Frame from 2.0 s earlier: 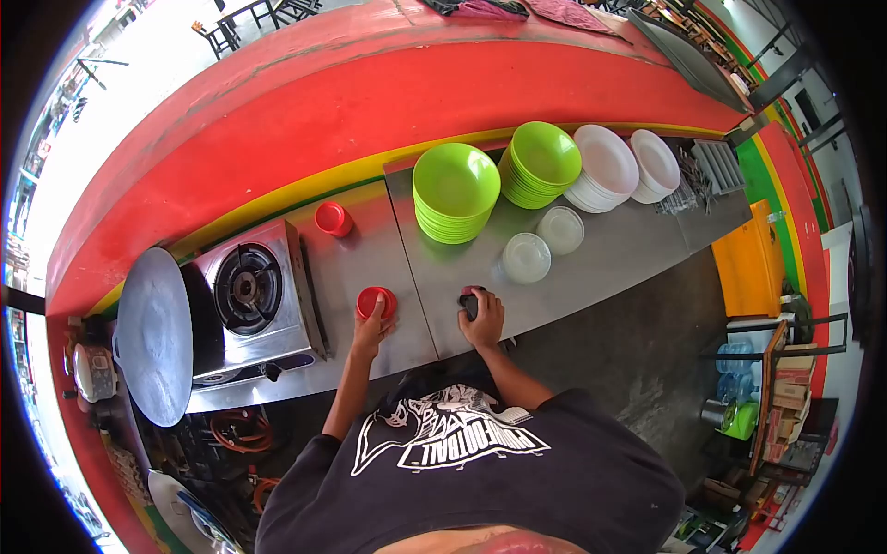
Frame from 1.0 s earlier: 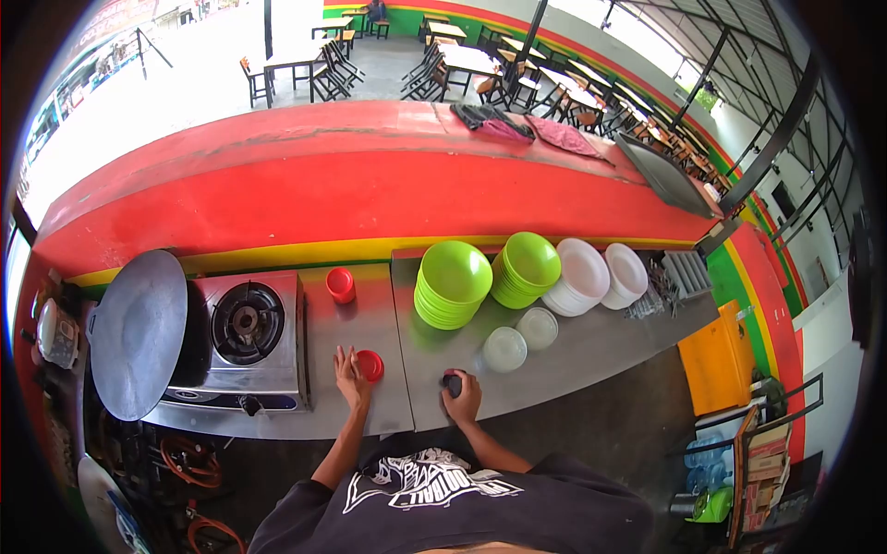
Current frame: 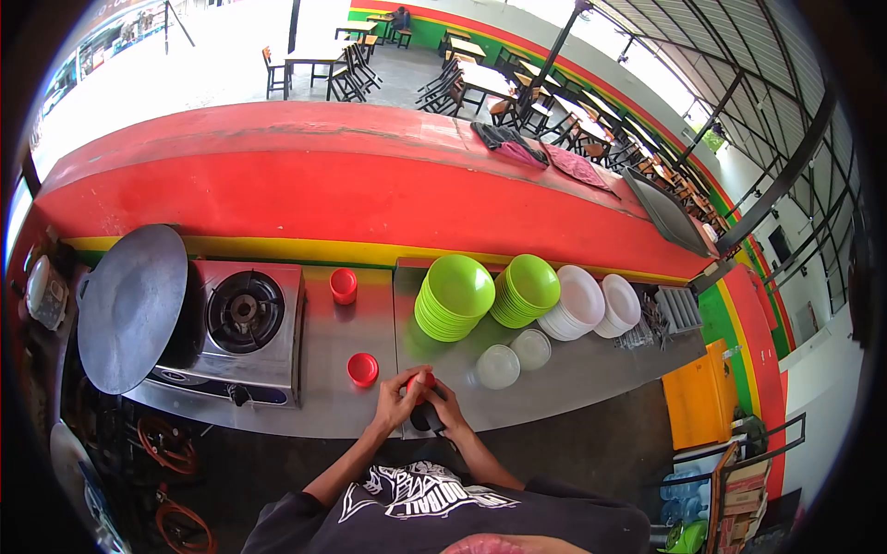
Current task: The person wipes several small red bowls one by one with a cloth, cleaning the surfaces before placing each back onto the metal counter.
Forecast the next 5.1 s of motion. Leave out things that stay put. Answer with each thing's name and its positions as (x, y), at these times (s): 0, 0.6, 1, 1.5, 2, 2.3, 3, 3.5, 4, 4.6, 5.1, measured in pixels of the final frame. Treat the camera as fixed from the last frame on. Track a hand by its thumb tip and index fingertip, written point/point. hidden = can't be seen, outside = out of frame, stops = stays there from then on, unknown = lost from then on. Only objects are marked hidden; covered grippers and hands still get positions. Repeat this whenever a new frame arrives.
dark grey and pink cloth: (425, 414) (427, 407) (424, 405) (421, 422) (435, 413) (446, 378) (447, 444) (476, 478) (493, 547) (542, 530) (556, 521)
small red bowl: (421, 381) (398, 382) (401, 385) (406, 389) (410, 393) (404, 391) (435, 440) (458, 474) (478, 502) (504, 534) (536, 528)
left hand: (423, 377)/(426, 367) (408, 372)/(401, 377) (407, 372)/(420, 384) (404, 381)/(407, 390) (412, 384)/(410, 391) (392, 369)/(411, 384) (431, 394)/(435, 403) (441, 459)/(468, 453) (471, 515)/(474, 507) (500, 525)/(518, 509) (561, 503)/(549, 496)
right hand: (423, 387)/(418, 381) (434, 392)/(430, 383) (417, 402)/(422, 383) (412, 398)/(403, 399) (432, 382)/(419, 390) (463, 359)/(458, 350) (444, 424)/(435, 415) (488, 493)/(489, 469) outside/(484, 537) (540, 540)/(545, 518) (539, 535)/(556, 520)

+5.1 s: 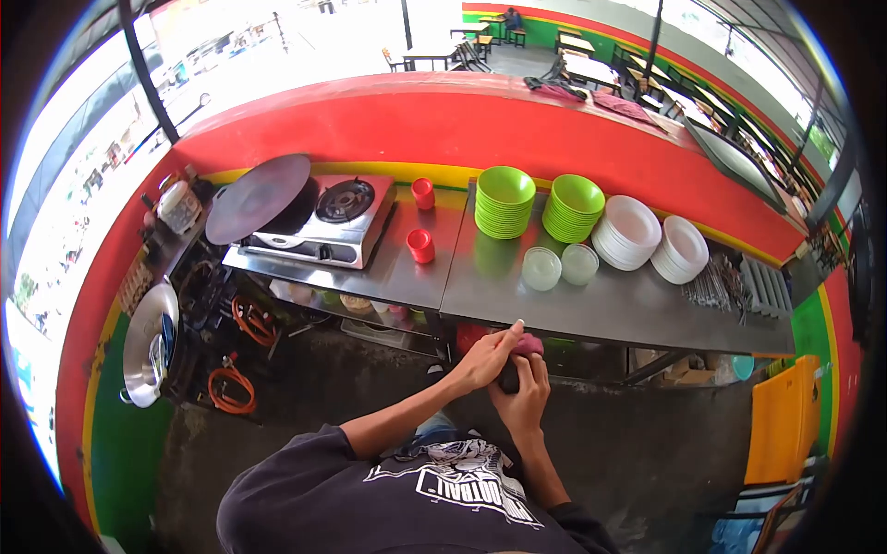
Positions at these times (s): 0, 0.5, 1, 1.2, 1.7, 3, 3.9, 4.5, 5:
dark grey and pink cloth: (517, 363) (536, 390) (522, 391) (519, 393) (500, 393) (480, 388) (485, 347) (431, 341) (447, 339)
small red bowl: (495, 360) (528, 371) (519, 366) (516, 369) (498, 368) (469, 368) (448, 354) (428, 342) (441, 359)
left hand: (517, 323)/(524, 340) (525, 338)/(529, 358) (502, 336)/(510, 360) (499, 339)/(508, 362) (487, 332)/(488, 363) (458, 335)/(468, 362) (430, 331)/(438, 353) (416, 335)/(433, 337) (419, 347)/(438, 350)
right hand: (496, 378)/(515, 356) (517, 385)/(528, 363) (522, 376)/(518, 355) (527, 374)/(512, 358) (518, 365)/(493, 360) (487, 360)/(471, 354) (490, 345)/(486, 334) (416, 351)/(432, 328) (459, 322)/(445, 330)

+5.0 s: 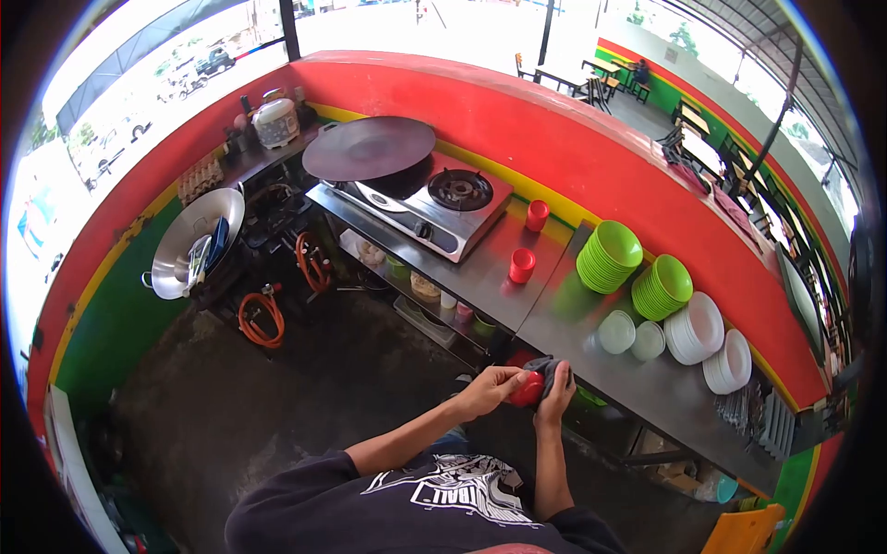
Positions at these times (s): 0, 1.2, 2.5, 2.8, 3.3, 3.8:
dark grey and pink cloth: (545, 374) (580, 318) stops
small red bowl: (525, 388) (563, 310) (572, 304) stops
small red bowl: (523, 260) (523, 260) (530, 266) (530, 262) (536, 253) (554, 291)
left hand: (524, 374)/(535, 382) (563, 311)/(568, 306) (536, 277)/(538, 250) (537, 268)/(536, 248) (543, 255)/(541, 240) (559, 267)/(560, 290)
right hand: (563, 363)/(545, 364) (574, 315)/(584, 315) stops

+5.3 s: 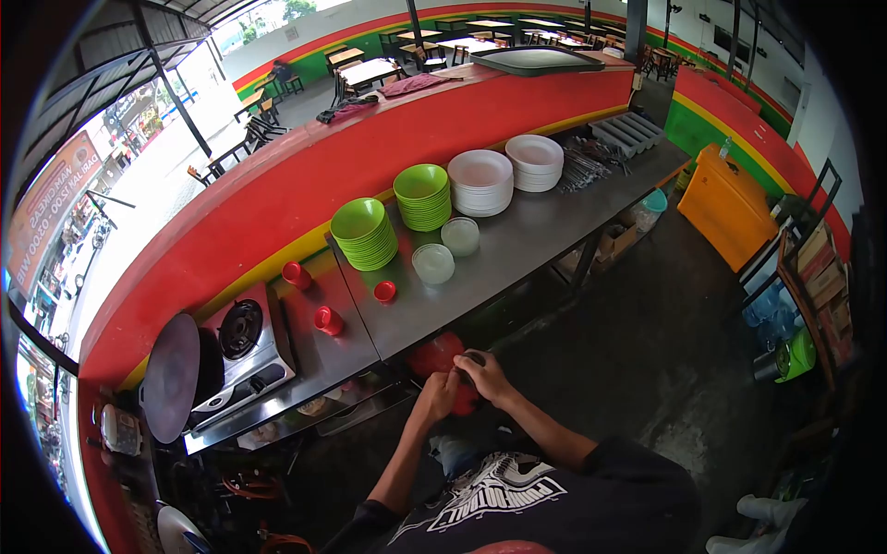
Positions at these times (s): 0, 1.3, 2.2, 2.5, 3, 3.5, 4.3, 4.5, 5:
dark grey and pink cloth: (471, 366) (486, 361) (505, 342) (493, 339) (490, 319) (470, 317) (430, 320) (425, 323) (382, 296)
small red bowl: (459, 388) (473, 384) (495, 361) (483, 358) (468, 336) (457, 321) (421, 308) (401, 303) (346, 291)
left hand: (453, 367)/(449, 391) (454, 367)/(467, 386) (484, 336)/(482, 364) (472, 335)/(474, 362) (454, 329)/(468, 337) (450, 323)/(466, 331) (434, 325)/(428, 314) (406, 314)/(403, 303) (355, 293)/(355, 284)
right hand: (462, 353)/(458, 366) (483, 346)/(478, 358) (503, 326)/(496, 336) (490, 323)/(484, 334) (486, 311)/(483, 310) (463, 314)/(468, 302) (438, 301)/(436, 305) (422, 300)/(413, 307) (375, 294)/(375, 292)

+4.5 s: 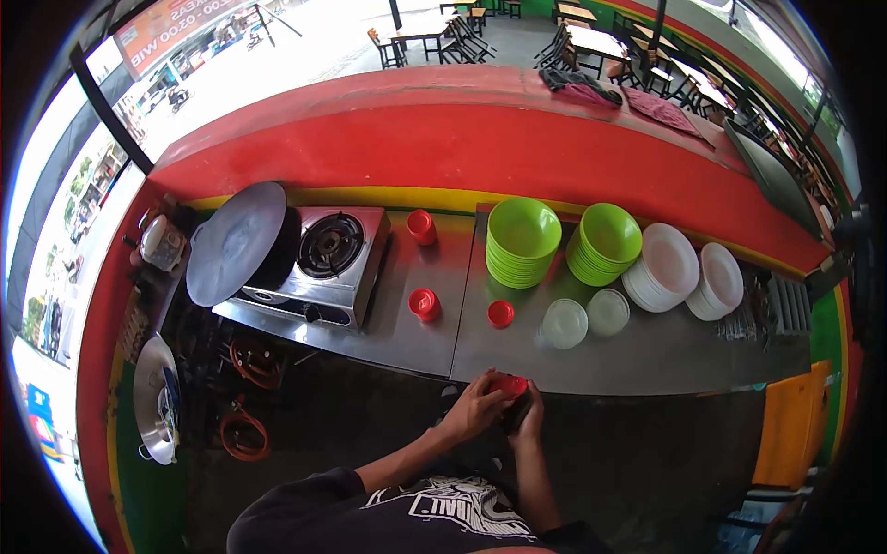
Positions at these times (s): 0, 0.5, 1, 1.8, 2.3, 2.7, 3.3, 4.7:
dark grey and pink cloth: (516, 407) (497, 356) (477, 344) (509, 343) (501, 339) (502, 337) (488, 353) (435, 330)
small red bowl: (510, 386) (470, 340) (477, 333) (487, 324) (501, 313) stops
left hand: (507, 402)/(513, 388) (473, 339)/(479, 321) (474, 312)/(491, 319) (485, 302)/(486, 314) (500, 304)/(489, 293) (502, 302)/(490, 288) (468, 311)/(463, 290) (411, 304)/(405, 292)
right hand: (531, 384)/(518, 382) (491, 348)/(493, 343) (468, 336)/(482, 327) (512, 325)/(513, 334) (502, 321)/(508, 325) (504, 318)/(513, 321) (495, 335)/(495, 338) (430, 308)/(435, 316)

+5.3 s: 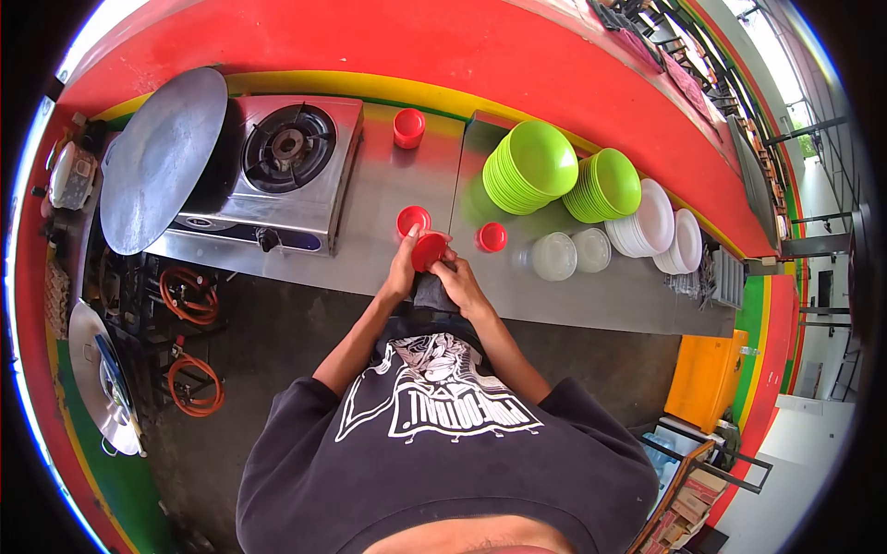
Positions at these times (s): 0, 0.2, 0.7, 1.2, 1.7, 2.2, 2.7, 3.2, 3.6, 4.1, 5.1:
dark grey and pink cloth: (434, 288) (442, 291) (441, 258) (471, 321) (439, 437) (403, 500) (414, 501) (411, 459) (442, 413) (415, 336) (461, 380)
small red bowl: (430, 251) (430, 257) (420, 246) (417, 326) (416, 402) (415, 465) (414, 430) (413, 382) (410, 328) (403, 294) (464, 349)
left hand: (407, 225)/(446, 236) (409, 227)/(446, 242) (413, 224)/(441, 236) (477, 276)/(479, 295) (443, 397)/(444, 411) (423, 472)/(419, 472) (416, 446)/(421, 450) (408, 375)/(425, 389) (397, 304)/(434, 321) (374, 263)/(414, 272) (481, 311)/(452, 350)
right hand: (432, 261)/(424, 262) (437, 267)/(430, 270) (450, 264)/(453, 234) (469, 327)/(477, 305) (456, 438)/(447, 429) (396, 505)/(410, 491) (421, 504)/(427, 483) (423, 467)/(414, 436) (436, 431)/(477, 402) (395, 338)/(418, 322) (487, 359)/(476, 359)

